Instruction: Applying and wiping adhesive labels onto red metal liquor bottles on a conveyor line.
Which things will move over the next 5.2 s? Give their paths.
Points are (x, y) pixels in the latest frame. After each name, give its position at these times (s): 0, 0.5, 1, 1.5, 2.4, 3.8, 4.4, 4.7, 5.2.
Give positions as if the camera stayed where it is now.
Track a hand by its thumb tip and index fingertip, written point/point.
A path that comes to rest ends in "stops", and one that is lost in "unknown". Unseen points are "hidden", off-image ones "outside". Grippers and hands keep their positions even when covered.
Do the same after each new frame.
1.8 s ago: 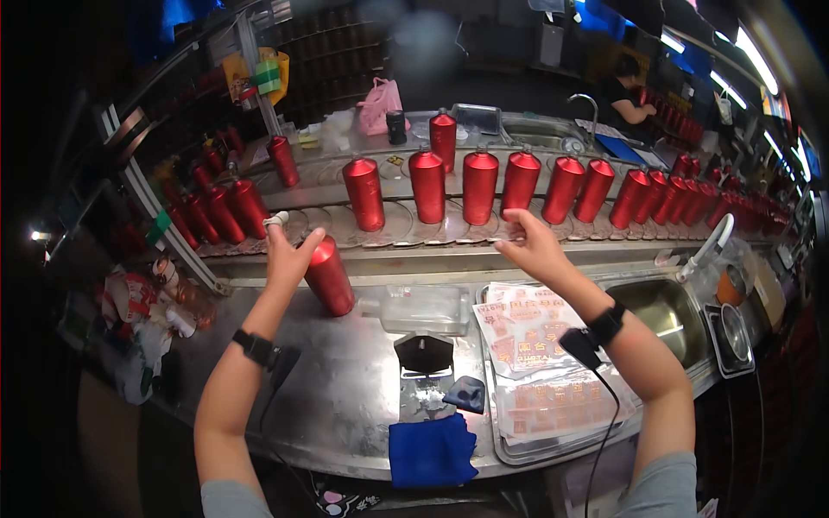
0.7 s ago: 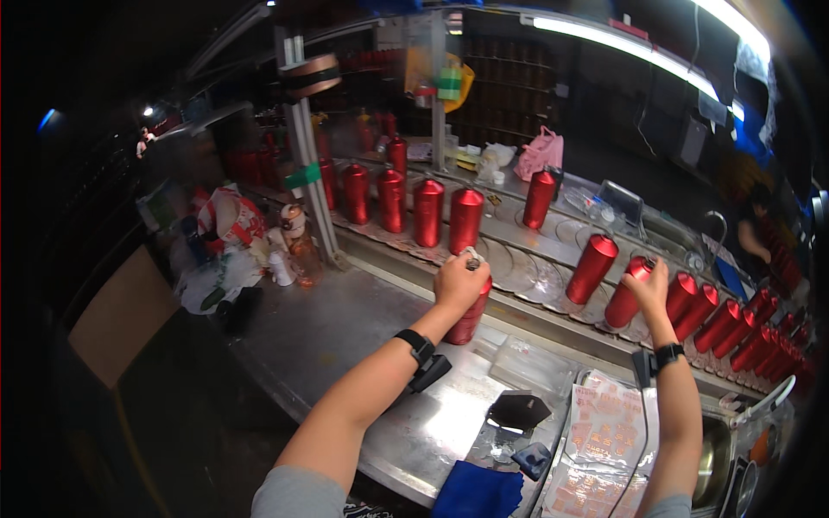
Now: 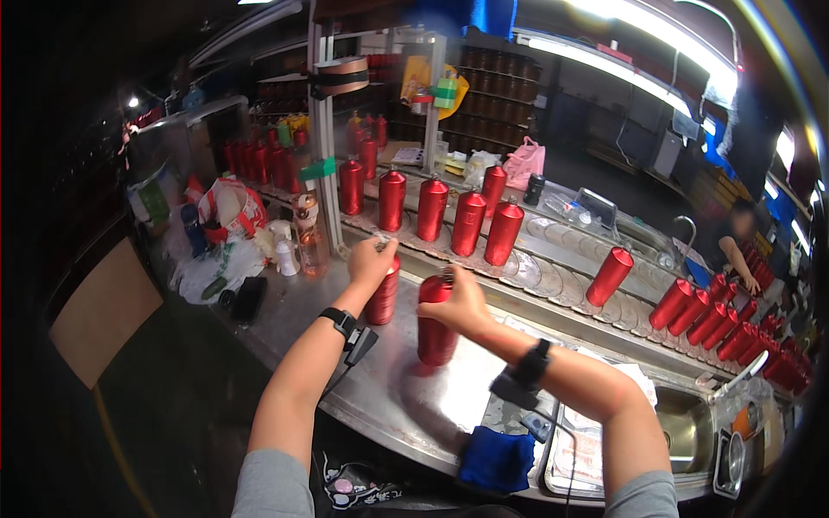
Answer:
red metal bottle: (437, 321) (432, 297) (449, 297) (440, 298) (432, 299) (416, 308) stops
red metal bottle: (503, 233) (503, 233) (578, 239) (588, 259) (444, 355) (455, 240) (467, 241) (389, 230) (389, 230)
green cucumber piece: (214, 286) (214, 286) (214, 286) (214, 286) (214, 286) (214, 286) (214, 286) (209, 288) (215, 317)
left hand: (398, 237)/(388, 245) (404, 226)/(388, 233) (479, 273)/(465, 245) (465, 277)/(452, 256) (422, 317)/(399, 274) (191, 307)/(177, 299) (203, 288)/(192, 275) (200, 285)/(189, 275) (185, 313)/(188, 289)
right hand: (426, 305)/(450, 269) (421, 286)/(453, 253) (568, 245)/(592, 219) (585, 242)/(603, 232) (481, 358)/(494, 298) (475, 220)/(496, 211) (509, 236)/(535, 206) (530, 259)/(547, 221) (591, 319)/(614, 293)

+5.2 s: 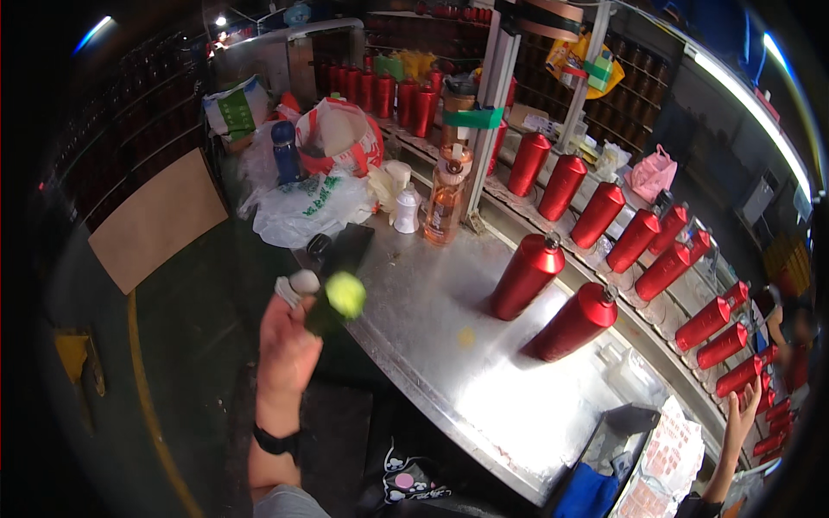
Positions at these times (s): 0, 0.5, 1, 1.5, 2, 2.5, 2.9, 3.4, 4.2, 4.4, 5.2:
green cucumber piece: (333, 303) outside outside outside (425, 469) (289, 216) (310, 224) (300, 221) stops
left hand: (306, 332)/(307, 272) outside/(496, 511) outside outside (443, 476)/(473, 409) (303, 220)/(281, 209) (335, 233)/(318, 222) (384, 257)/(354, 238) (403, 258)/(374, 240) (393, 263)/(361, 244) (377, 324)/(350, 308)
right hand: (738, 396)/(758, 377) (724, 430)/(745, 411) (719, 439)/(738, 421) (717, 443)/(734, 427) (710, 436)/(729, 420) (713, 453)/(732, 440) (714, 465)/(731, 455) (713, 470)/(731, 458) (712, 474)/(730, 463) (711, 482)/(728, 470) (725, 429)/(745, 411)

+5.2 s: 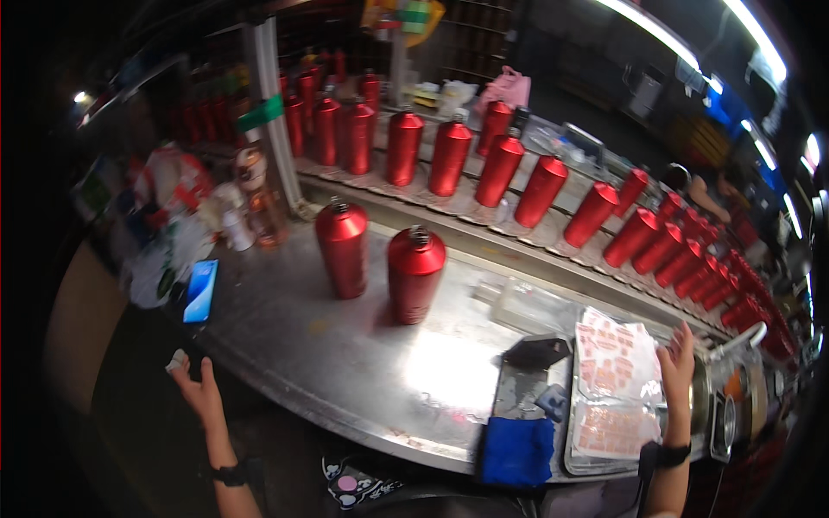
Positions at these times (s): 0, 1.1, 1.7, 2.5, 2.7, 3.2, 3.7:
red metal bottle: hidden (627, 201) (579, 192) (591, 321) (501, 358) (278, 287) (272, 259)
red metal bottle: hidden hidden hidden hidden hidden (646, 218) (622, 207)
left hand: (201, 360)/(179, 352) (306, 335)/(281, 309) unknown
right hand: (662, 351)/(684, 322) (557, 159)/(583, 140) (575, 173)/(598, 165) (655, 356)/(662, 252) (647, 385)/(644, 259) (614, 198)/(637, 180) (619, 188)/(640, 184)

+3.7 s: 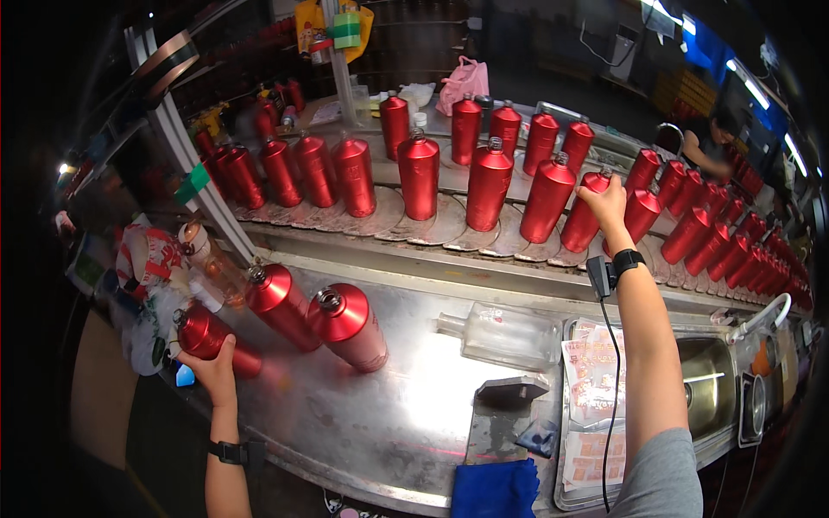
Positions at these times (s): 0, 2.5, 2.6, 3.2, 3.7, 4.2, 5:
red metal bottle: (348, 328) (388, 438) (424, 478) (504, 478) (508, 470) (504, 455) (508, 454)
red metal bottle: (218, 342) (216, 323) stops
red metal bottle: (587, 214) (235, 384) stops
small blue squeegee: (539, 438) (539, 438) (539, 438) (540, 428) (547, 421) (645, 436) (660, 386)
left hand: (226, 336)/(183, 330) outside/(253, 495) outside/(356, 514) outside/(555, 478) (581, 487)/(551, 458) (592, 457)/(562, 427) (597, 455)/(571, 427)
right hand: (578, 192)/(608, 177) outside/(331, 465) outside/(391, 505) (579, 474)/(586, 447) (592, 453)/(596, 441) (675, 421)/(669, 431) (680, 370)/(679, 372)

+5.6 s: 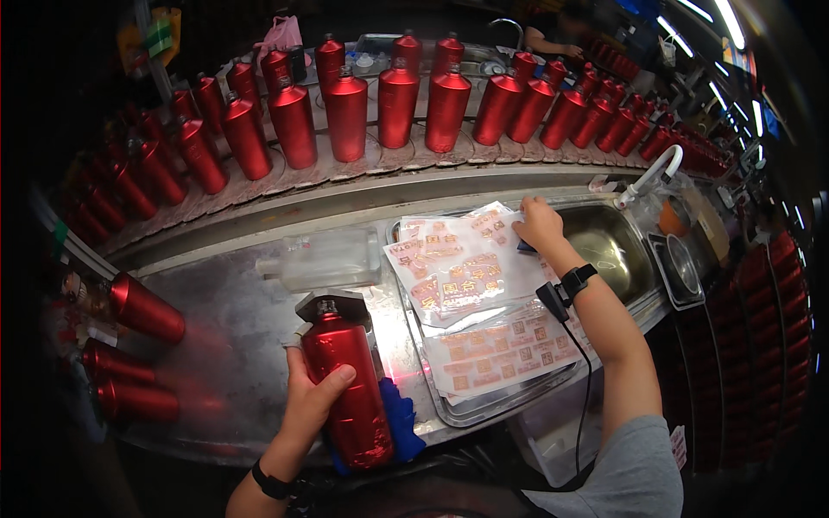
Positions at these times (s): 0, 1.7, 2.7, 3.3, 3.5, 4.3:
red metal bottle: (347, 388) (342, 423) (315, 421) (312, 406) stops
small blue squeegee: (526, 245) (565, 345) (369, 390) hidden hidden hidden
gold-print label decal: hidden (523, 312) (306, 403) (306, 385) stops
left hand: (350, 368)/(320, 330) (339, 404)/(301, 366) (306, 417)/(276, 372) (302, 407)/(281, 359) stops
right hand: (514, 228)/(525, 209) (557, 303)/(563, 299) (308, 375)/(309, 362) (315, 402)/(331, 348) (317, 400)/(331, 346) (309, 372)/(329, 339)

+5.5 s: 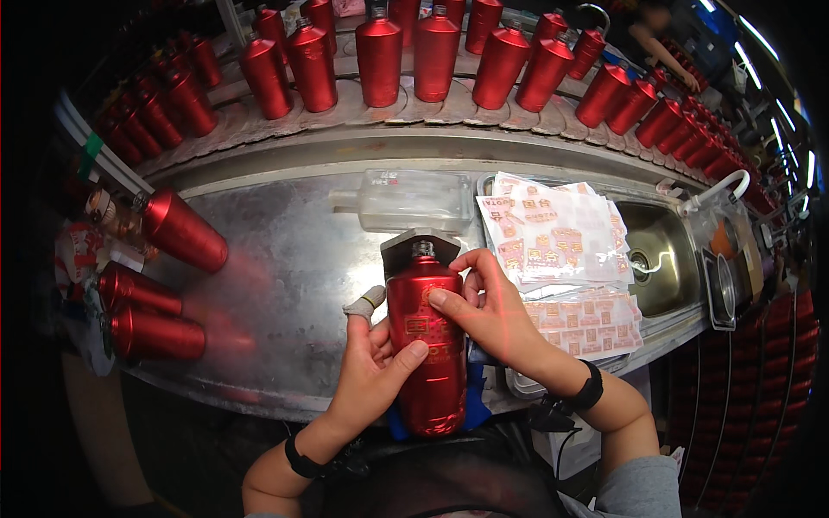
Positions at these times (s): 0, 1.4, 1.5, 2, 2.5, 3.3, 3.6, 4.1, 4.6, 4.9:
red metal bottle: (426, 343) (432, 340) (434, 339) (435, 337) (437, 337) (442, 345) (447, 341) (444, 346) (435, 345) (436, 345)
gold-print label decal: (427, 328) (434, 318) (435, 317) (437, 316) (438, 317) (444, 324) (447, 318) (444, 327) (437, 324) (439, 322)
left hand: (423, 343)/(385, 291) (423, 314)/(392, 273) (425, 315)/(394, 272) (425, 289)/(397, 259) (428, 286)/(398, 256) (424, 302)/(397, 276) (446, 347)/(403, 294) (436, 325)/(401, 285) (417, 315)/(392, 284) (426, 313)/(397, 280)
right hand: (432, 296)/(456, 272) (439, 300)/(457, 269) (440, 302)/(460, 269) (444, 297)/(461, 267) (449, 279)/(459, 266) (473, 292)/(470, 279) (466, 346)/(476, 294) (458, 328)/(471, 295) (449, 317)/(462, 292) (450, 319)/(462, 290)

